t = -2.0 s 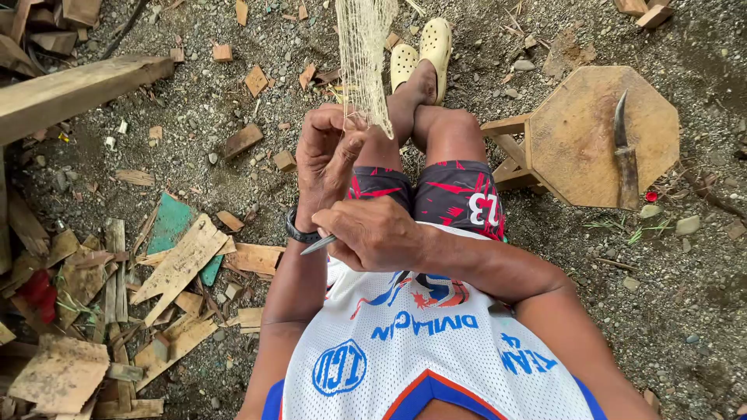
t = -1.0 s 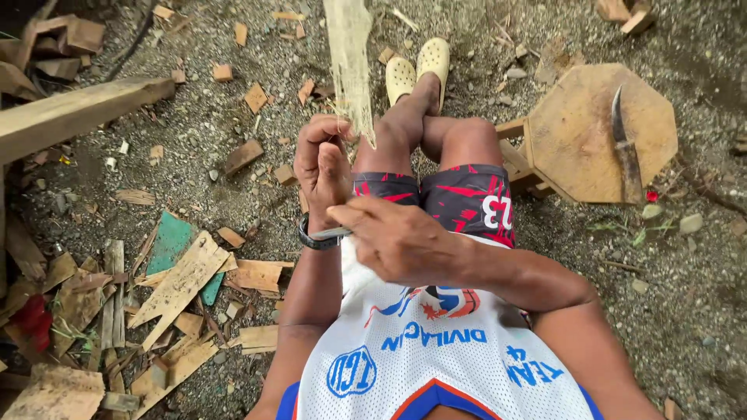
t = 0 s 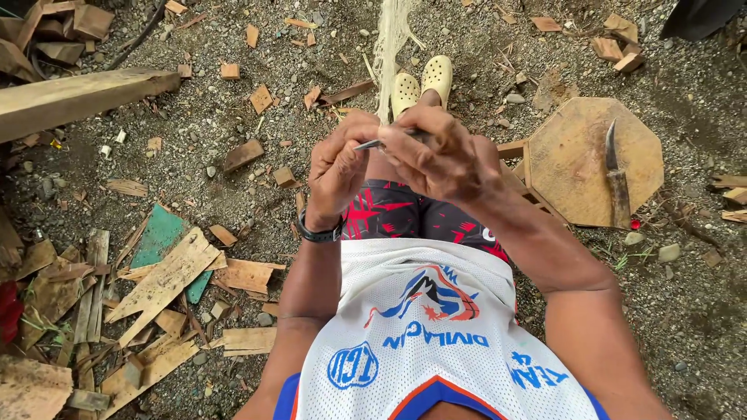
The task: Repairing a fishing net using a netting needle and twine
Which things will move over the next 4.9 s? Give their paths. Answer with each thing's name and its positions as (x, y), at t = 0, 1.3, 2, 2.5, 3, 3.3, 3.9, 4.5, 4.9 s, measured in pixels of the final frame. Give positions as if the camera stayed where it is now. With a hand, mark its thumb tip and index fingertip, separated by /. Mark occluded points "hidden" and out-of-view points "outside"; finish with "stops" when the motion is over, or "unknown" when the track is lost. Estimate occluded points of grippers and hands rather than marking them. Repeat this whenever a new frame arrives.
cream fishing net: (391, 56) (405, 37) (393, 34) (391, 52) (380, 50) (391, 33) (393, 36) (383, 35) (387, 30)
grey netting needle: (391, 140) (339, 209) (331, 177) (375, 134) (402, 107) (387, 117) (489, 131) (674, 84) (616, 143)
left hand: (354, 144)/(386, 131) (398, 105)/(387, 91) (382, 95)/(384, 95) (347, 105)/(369, 94) (345, 110)/(369, 101) (360, 115)/(387, 109) (365, 99)/(386, 82) (372, 90)/(380, 79) (372, 90)/(373, 86)
right hand: (396, 150)/(388, 136) (361, 224)/(325, 211) (466, 176)/(444, 134) (396, 186)/(386, 176) (409, 112)/(401, 103) (392, 125)/(384, 111) (471, 149)/(453, 149) (695, 82)/(687, 73) (642, 130)/(638, 125)

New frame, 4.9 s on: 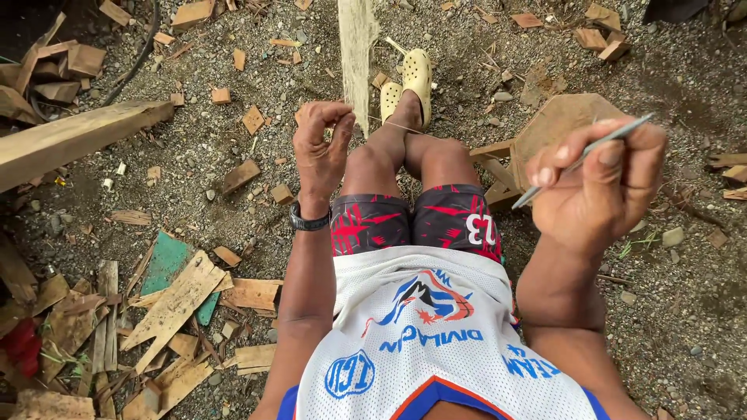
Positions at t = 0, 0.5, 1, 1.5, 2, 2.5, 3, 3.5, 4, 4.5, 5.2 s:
cream fishing net: (357, 58) (372, 20) outside outside (387, 42) (365, 55) (373, 63) (374, 66) (375, 73) (370, 74) (353, 67)
grey netting needle: (581, 159) (351, 297) (395, 238) hidden hidden hidden hidden hidden hidden hidden hidden
curved knife with brown handle: (604, 169) (604, 169) (604, 169) (597, 163) (563, 145) (415, 122) (405, 124) (402, 123) (398, 121) (409, 143) (553, 117)
left hand: (350, 116)/(350, 113) (382, 124)/(369, 108) (352, 137)/(363, 130) (358, 130)/(364, 123) (379, 125)/(383, 113) (376, 127)/(380, 115) (371, 127)/(383, 120) (381, 131)/(391, 120) (384, 135)/(394, 125) (382, 133)/(397, 129) (327, 119)/(348, 108)
right hand: (604, 146)/(601, 139) (361, 289)/(347, 289) (450, 239)/(441, 224) (578, 170)/(597, 159) (547, 148)/(555, 138) (411, 134)/(412, 135) (399, 133)/(408, 135) (403, 128)/(413, 141) (404, 127)/(411, 151) (410, 134)/(396, 149) (547, 115)/(547, 134)

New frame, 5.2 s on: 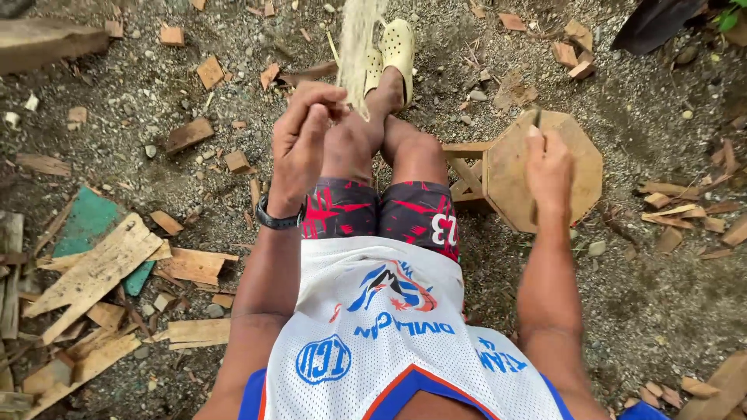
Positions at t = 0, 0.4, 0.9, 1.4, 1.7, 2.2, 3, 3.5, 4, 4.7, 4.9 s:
cream fishing net: (360, 52) (328, 37) (320, 50) (343, 45) outside (359, 48) (361, 31) (339, 46) (333, 46) (312, 41) (338, 46)
grey netting needle: hidden hidden hidden hidden (425, 264) (524, 252) (353, 308) (342, 360) (331, 404) outside outside
curved knife with brown handle: (538, 138) (543, 163) (545, 188) stops
left hand: (320, 106)/(346, 97) (283, 98)/(301, 84) (288, 123)/(283, 104) (292, 109)/(286, 94) (331, 76)/(330, 68) (339, 84)/(345, 77) (321, 75)/(324, 74) (326, 84)/(332, 85) (353, 86)/(360, 82) (311, 102)/(314, 104) (322, 87)/(330, 84)
right hand: (532, 133)/(526, 152) (540, 159)/(541, 171) (350, 182)/(360, 139) (328, 252)/(328, 247) (406, 267)/(406, 263) (519, 259)/(506, 254) (363, 307)/(341, 292) (350, 343)/(333, 342) (350, 396)/(321, 390) outside (337, 419)/(315, 412)

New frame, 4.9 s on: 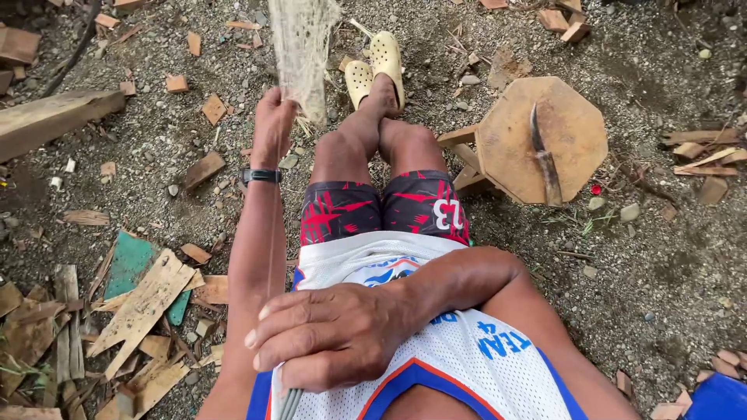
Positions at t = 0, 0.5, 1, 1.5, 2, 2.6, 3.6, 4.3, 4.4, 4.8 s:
cream fishing net: (302, 56) (278, 77) (277, 77) (337, 73) (359, 43) (340, 19) (279, 34) (293, 42) (282, 54) (278, 60)
grey netting needle: (293, 394) (474, 250) (509, 189) (375, 114) (468, 138) (457, 125) (331, 28) (368, 54) (372, 55) (348, 106)
left hand: (295, 96)/(302, 92) (250, 130)/(290, 123) (244, 129)/(262, 108) (334, 131)/(364, 125) (286, 77)/(301, 72) (293, 65)/(324, 79) (269, 99)/(293, 96) (283, 117)/(307, 119) (286, 118)/(307, 119) (283, 124)/(301, 126)
right hand: (303, 377)/(288, 375) (467, 263)/(457, 250) (514, 180)/(497, 183) (379, 98)/(370, 96) (458, 124)/(466, 118) (446, 114)/(451, 108) (308, 18)/(317, 15) (344, 44)/(355, 36) (354, 39)/(357, 31) (348, 106)/(333, 89)

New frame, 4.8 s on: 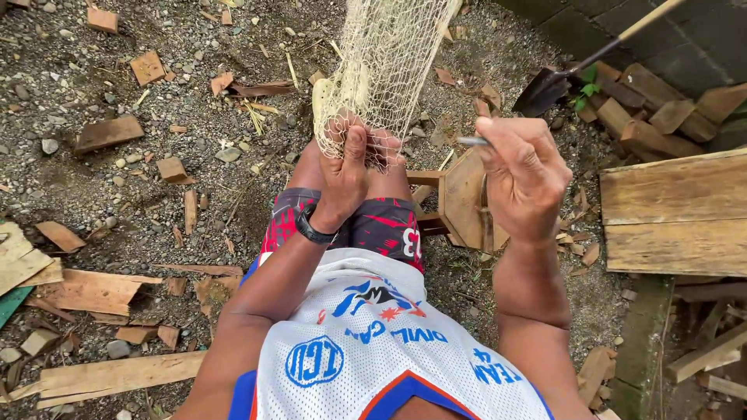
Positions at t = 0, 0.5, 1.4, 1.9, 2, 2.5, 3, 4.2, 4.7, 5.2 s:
cream fishing net: (383, 72) (389, 74) (388, 76) (396, 75) (393, 74) (356, 54) (340, 39) (346, 39) (349, 51) (340, 55)
grey netting needle: (481, 141) (440, 116) (441, 111) (407, 144) (396, 150) (303, 258) (235, 360) (204, 392) (176, 338) (430, 58)
left hand: (363, 130)/(374, 136) (381, 136)/(385, 141) (371, 138)/(381, 147) (374, 135)/(383, 140) (369, 136)/(380, 139) (336, 115)/(338, 110) (307, 110)/(318, 107) (346, 127)/(340, 114) (351, 126)/(349, 125) (326, 136)/(333, 117)
right hand: (481, 141)/(473, 124) (431, 113)/(430, 115) (427, 117)/(446, 117) (402, 159)/(407, 137) (387, 172)/(381, 151) (294, 273)/(272, 271) (261, 356)/(210, 358) (245, 368)/(188, 381) (224, 318)/(182, 320) (430, 69)/(430, 45)

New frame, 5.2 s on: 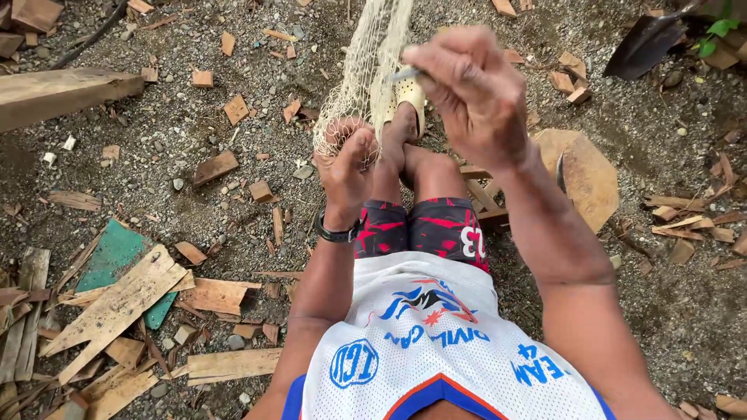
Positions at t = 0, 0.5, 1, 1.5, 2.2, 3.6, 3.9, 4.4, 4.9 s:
cream fishing net: (369, 72) (393, 70) (406, 55) (403, 65) (384, 65) (399, 57) (388, 65) (404, 81) (375, 83)
grey netting needle: (418, 71) (433, 100) (415, 100) (479, 110) (602, 45) (475, 64) (455, 145) (544, 164) (442, 160)
left hand: (367, 150)/(367, 132) (397, 149)/(398, 130) (421, 120)/(424, 114) (421, 114)/(420, 106) (402, 108)/(403, 102) (414, 116)/(417, 112) (408, 126)/(409, 121) (406, 134)/(417, 133) (371, 127)/(384, 132)
right hand: (421, 81)/(412, 60) (432, 105)/(427, 94) (421, 106)/(418, 91) (475, 94)/(469, 93) (684, 28)/(653, 20) (452, 94)/(439, 93) (437, 165)/(417, 169) (572, 156)/(555, 148) (427, 148)/(419, 137)

